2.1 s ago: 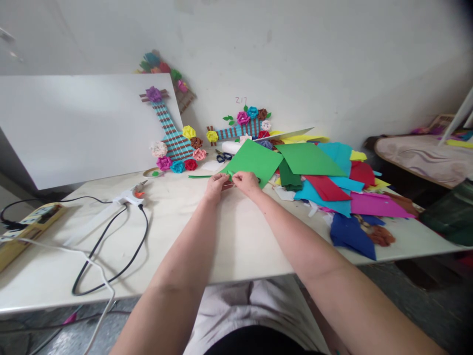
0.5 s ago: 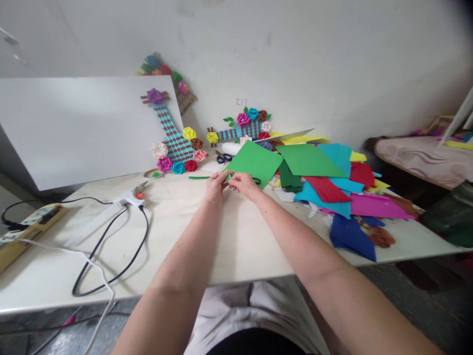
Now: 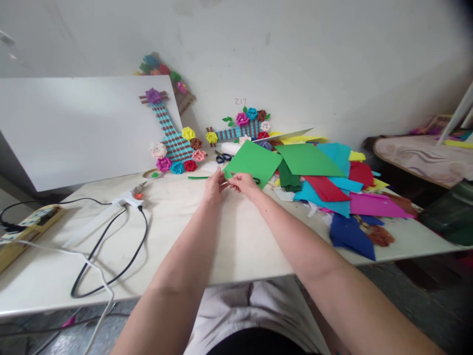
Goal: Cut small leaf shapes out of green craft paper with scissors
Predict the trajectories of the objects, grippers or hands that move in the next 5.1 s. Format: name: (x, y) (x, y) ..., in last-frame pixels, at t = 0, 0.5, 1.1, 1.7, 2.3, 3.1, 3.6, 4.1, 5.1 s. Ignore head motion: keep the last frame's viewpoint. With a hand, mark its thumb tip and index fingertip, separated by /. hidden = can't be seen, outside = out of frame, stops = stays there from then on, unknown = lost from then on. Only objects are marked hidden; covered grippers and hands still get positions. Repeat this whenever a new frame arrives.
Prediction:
small green paper leaf: (226, 179) (229, 177) (234, 181) (238, 182) (239, 182) (230, 177) (230, 176) hidden hidden
left hand: (222, 168)/(226, 175) (229, 172)/(225, 178) (239, 178)/(232, 180) (241, 181)/(234, 184) (241, 179)/(235, 188) (230, 175)/(228, 180) (228, 177)/(226, 181) (204, 181)/(205, 183) (208, 180)/(206, 173)
right hand: (227, 180)/(232, 184) (233, 179)/(231, 180) (234, 176)/(235, 178) (235, 173)/(240, 179) (237, 171)/(240, 178) (234, 173)/(234, 179) (230, 179)/(232, 183) (233, 181)/(232, 185) (226, 190)/(223, 188)

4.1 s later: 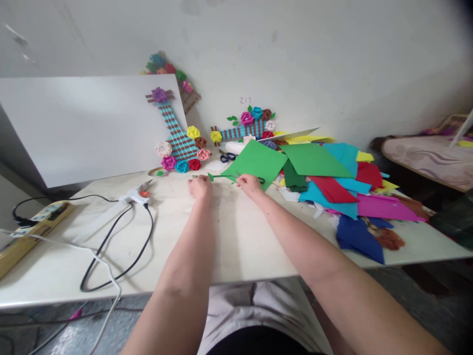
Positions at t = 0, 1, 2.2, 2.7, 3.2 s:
small green paper leaf: hidden hidden (207, 183) (207, 184) (207, 171)
left hand: (209, 180)/(209, 181) (213, 179)/(210, 172) (195, 180)/(191, 176) (188, 176)/(185, 172) unknown
right hand: (237, 180)/(237, 184) (230, 189)/(227, 187) (224, 192)/(224, 189) (209, 184)/(213, 181) (208, 176)/(210, 177)

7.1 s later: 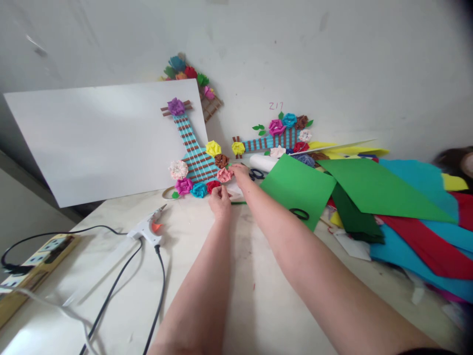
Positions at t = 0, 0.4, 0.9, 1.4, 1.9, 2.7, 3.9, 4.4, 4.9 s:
small green paper leaf: (230, 166) (230, 166) (231, 166) (231, 167) (236, 186) (245, 198) (220, 198) (237, 198) (256, 199)
left hand: (223, 186)/(225, 189) (224, 186)/(225, 190) (224, 187)/(226, 189) (223, 187)/(225, 189) (216, 187)/(220, 189) (245, 202)/(242, 198) (219, 202)/(219, 203) (218, 205)/(211, 202) (252, 197)/(250, 194)
right hand: (229, 168)/(230, 167) (230, 169)/(232, 167) (230, 169)/(232, 169) (234, 168)/(235, 169) (237, 187)/(241, 186) (246, 198)/(251, 203) (259, 201)/(255, 199) (253, 190)/(253, 191) (259, 194)/(261, 197)

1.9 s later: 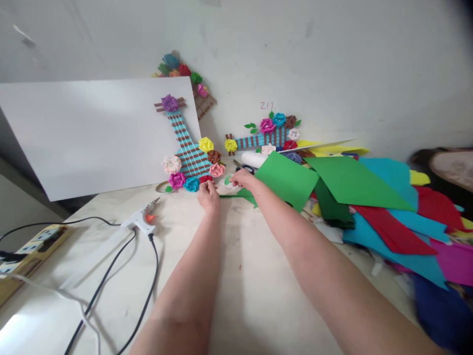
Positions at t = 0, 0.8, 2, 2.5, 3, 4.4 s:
long green paper strip: (227, 195) hidden (229, 195) (227, 186) (225, 183) (223, 201)
black-handled scissors: (282, 205) (282, 205) (282, 205) hidden hidden (269, 205)
small green paper leaf: (228, 180) (235, 191) (211, 192) (227, 192) (245, 192) hidden
left hand: (208, 181)/(212, 184) (235, 195)/(232, 191) (210, 195)/(211, 197) (210, 198)/(203, 196) (241, 190)/(240, 187) (245, 199)/(243, 203)
right hand: (228, 182)/(232, 180) (236, 191)/(241, 196) (249, 195)/(245, 193) (243, 184)/(243, 186) (248, 188)/(249, 190) (274, 206)/(276, 200)

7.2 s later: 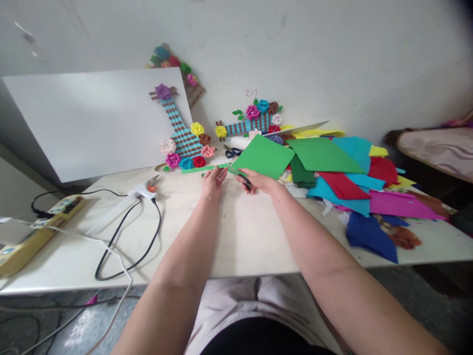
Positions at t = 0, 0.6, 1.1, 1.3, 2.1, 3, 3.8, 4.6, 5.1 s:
right hand: (234, 178)/(237, 170) (231, 176)/(233, 171) (231, 176)/(232, 173) (230, 176)/(231, 174) (231, 178)/(229, 176) (232, 183)/(229, 177) (233, 179)/(230, 179) (232, 181)/(230, 179) (232, 181)/(232, 183)

